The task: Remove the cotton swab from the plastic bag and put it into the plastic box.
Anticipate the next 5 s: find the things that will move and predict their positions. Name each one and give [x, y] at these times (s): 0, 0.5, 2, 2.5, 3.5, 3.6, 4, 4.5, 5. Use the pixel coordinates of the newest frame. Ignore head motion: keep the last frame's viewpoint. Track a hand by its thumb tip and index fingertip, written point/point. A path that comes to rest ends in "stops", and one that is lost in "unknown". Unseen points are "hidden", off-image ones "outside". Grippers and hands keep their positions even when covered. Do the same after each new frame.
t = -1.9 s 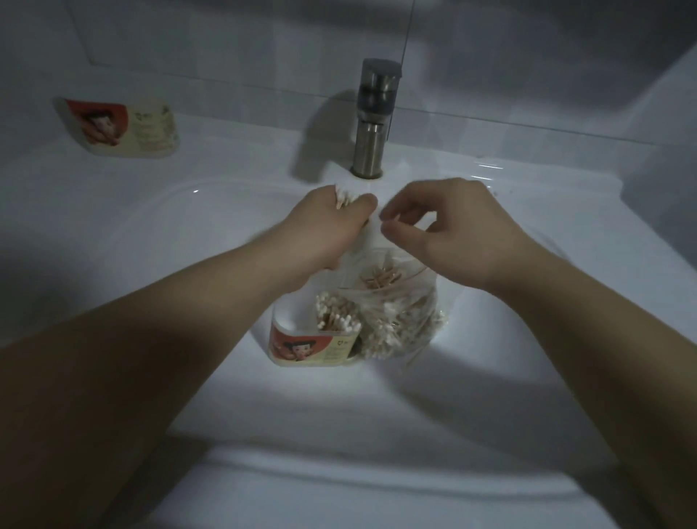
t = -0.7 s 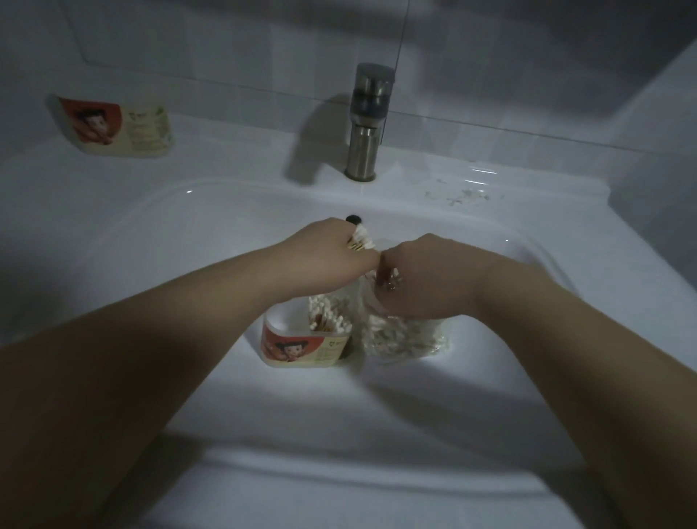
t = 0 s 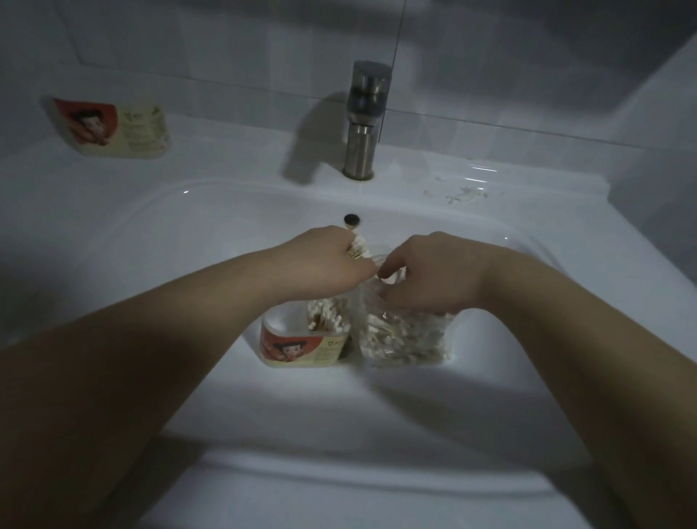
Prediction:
clear plastic bag of cotton swabs: [403, 327] [403, 331] [398, 319] [394, 316] [393, 306] stops
large bundle of cotton swabs: [357, 249] [361, 262] [351, 249] [361, 213] [356, 182] [351, 183] [352, 198] [367, 222] [368, 224]
small bunch of cotton swabs: hidden hidden [399, 264] [395, 264] [406, 242] [410, 236] [403, 218] [403, 231] [407, 221]
left hand: [372, 264]/[348, 269] [360, 282]/[350, 279] [366, 271]/[351, 275] [389, 223]/[396, 221] [370, 174]/[396, 183] [367, 176]/[389, 183] [378, 196]/[393, 209] [391, 225]/[404, 254] [386, 234]/[391, 260]
right hand: [375, 292]/[380, 283] [374, 298]/[388, 301] [379, 266]/[382, 265] [391, 271]/[372, 265] [404, 220]/[401, 216] [406, 211]/[405, 208] [411, 190]/[413, 180] [399, 200]/[399, 191] [413, 189]/[415, 181]

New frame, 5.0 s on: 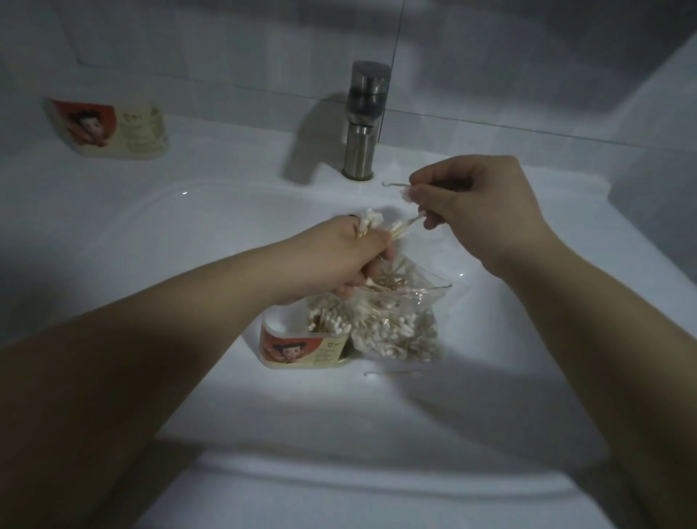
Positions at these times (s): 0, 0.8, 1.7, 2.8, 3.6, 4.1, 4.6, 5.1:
large bundle of cotton swabs: [368, 225] [372, 222] [335, 196] [317, 178] [363, 203] [350, 205] [347, 195] [335, 182]
small bunch of cotton swabs: [407, 221] [397, 214] [385, 228] [373, 238] [391, 212] [385, 197] hidden hidden
left hand: [386, 235]/[391, 261] [383, 232]/[402, 243] [349, 202]/[361, 217] [346, 175]/[355, 193] [382, 208]/[391, 231] [386, 200]/[379, 227] [381, 193]/[376, 215] [358, 190]/[370, 195]
right hand: [413, 189]/[415, 181] [407, 197]/[409, 190] [408, 200]/[411, 187] [389, 215]/[393, 201] [399, 201]/[401, 187] [399, 207]/[400, 186] [380, 221]/[396, 210] [368, 270]/[369, 260]

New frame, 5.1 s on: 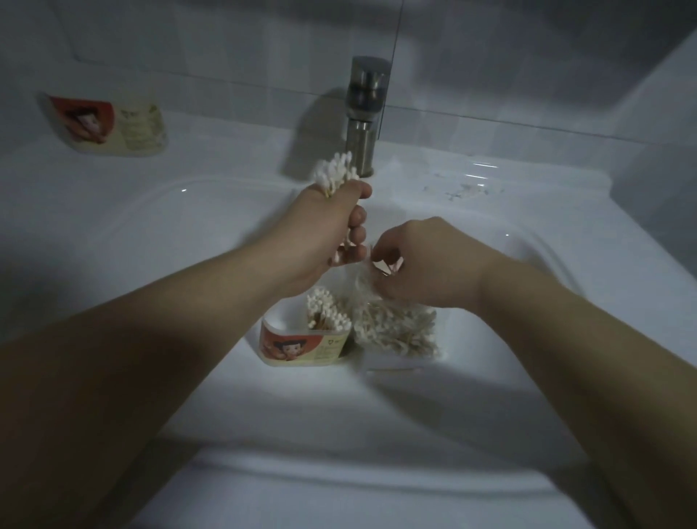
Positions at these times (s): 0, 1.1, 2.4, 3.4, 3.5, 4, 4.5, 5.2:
large bundle of cotton swabs: [334, 179] [364, 214] [352, 206] [356, 209] stops
small bunch of cotton swabs: hidden hidden [398, 259] [394, 230] [398, 232] [405, 227] [406, 229] [409, 215]
left hand: [358, 186]/[369, 191] [375, 224]/[376, 247] [366, 213]/[371, 233] [375, 195]/[397, 215] [380, 198]/[401, 216] [379, 214]/[389, 236] [380, 216]/[381, 245] [392, 209]/[401, 229]
right hand: [368, 267]/[370, 257] [387, 273]/[389, 286] [394, 242]/[381, 239] [390, 214]/[384, 203] [393, 211]/[388, 202] [402, 218]/[398, 202] [397, 228]/[389, 210] [394, 201]/[390, 182]

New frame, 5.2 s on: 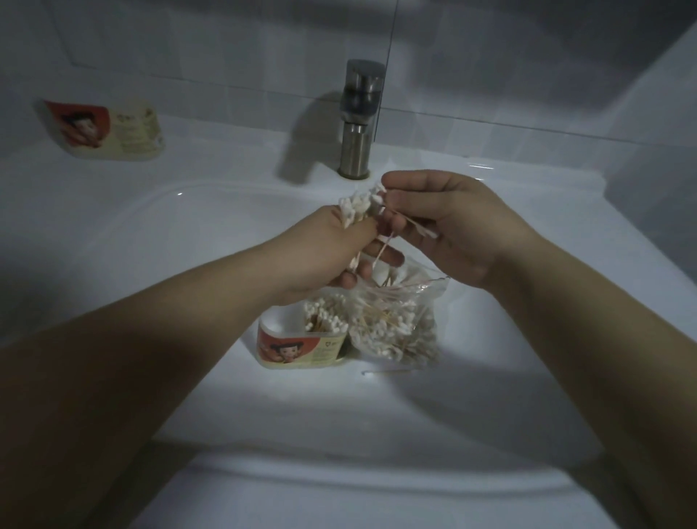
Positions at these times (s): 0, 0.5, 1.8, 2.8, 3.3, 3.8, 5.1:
large bundle of cotton swabs: [355, 215] [356, 215] [359, 225] [353, 217] [354, 222] [352, 230] [324, 209]
small bunch of cotton swabs: [404, 217] [413, 217] [382, 215] [384, 208] hidden hidden hidden
left hand: [388, 211]/[397, 231] [378, 209]/[386, 238] [385, 213]/[404, 224] [381, 211]/[397, 225] [386, 219]/[394, 229] [386, 222]/[402, 231] [356, 210]/[336, 236]
right hand: [389, 204]/[385, 185] [394, 200]/[392, 182] [385, 211]/[393, 200] [394, 193]/[392, 191] [380, 232]/[353, 204] [344, 290]/[344, 172] [376, 230]/[366, 235]

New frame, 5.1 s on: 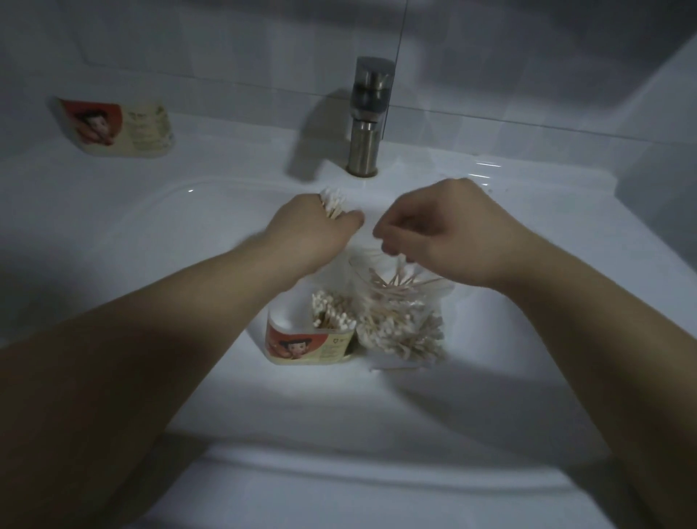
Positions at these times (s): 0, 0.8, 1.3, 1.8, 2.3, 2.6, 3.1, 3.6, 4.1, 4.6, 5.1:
clear plastic bag of cotton swabs: [402, 310] [404, 321] [399, 311] [397, 301] [398, 293] [395, 293] [395, 312] [397, 301] stops
large bundle of cotton swabs: [333, 206] [355, 222] [356, 223] [353, 214] [358, 201] [364, 212] [369, 227] [375, 233] [366, 228] [366, 236] [338, 189]
small bunch of cotton swabs: hidden hidden hidden [398, 257] [407, 237] [411, 224] [397, 272] [414, 231] [413, 214] [419, 199] [416, 201]
left hand: [364, 207]/[344, 233] [375, 251]/[363, 243] [371, 248]/[360, 245] [373, 224]/[352, 241] [396, 202]/[374, 220] [403, 223]/[385, 232] [378, 251]/[371, 249] [415, 274]/[394, 254] [404, 260]/[394, 248] [376, 262]/[366, 265] [380, 200]/[368, 210]
right hand: [385, 228]/[375, 232] [391, 292]/[380, 300] [394, 272]/[384, 277] [396, 250]/[386, 240] [405, 214]/[397, 206] [409, 197]/[403, 184] [401, 264]/[383, 257] [417, 210]/[408, 201] [425, 190]/[423, 178] [435, 172]/[431, 162] [431, 176]/[428, 168]

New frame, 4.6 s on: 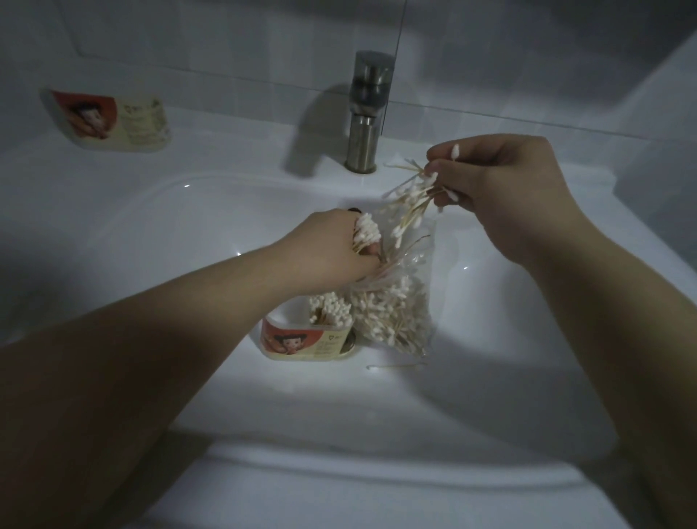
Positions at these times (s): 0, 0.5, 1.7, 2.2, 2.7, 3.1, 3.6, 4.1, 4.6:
large bundle of cotton swabs: [365, 232] [337, 185] [352, 205] [339, 213] [342, 218] [348, 200] [333, 178] [354, 207] [356, 211]
small bunch of cotton swabs: [418, 195] [415, 197] [407, 203] [421, 203] [413, 214] [411, 215] [410, 214] [397, 202] [405, 196]
left hand: [375, 259]/[365, 261] [379, 196]/[367, 206] [383, 193]/[390, 219] [365, 209]/[373, 225] [383, 168]/[381, 220] [375, 204]/[366, 227] [360, 173]/[358, 197] [402, 230]/[388, 223] [385, 226]/[386, 217]
right hand: [435, 168]/[431, 158] [431, 172]/[428, 164] [426, 180]/[424, 173] [436, 177]/[436, 169] [422, 186]/[420, 176] [422, 188]/[418, 176] [421, 186]/[417, 173] [408, 183]/[406, 170] [412, 183]/[411, 171]

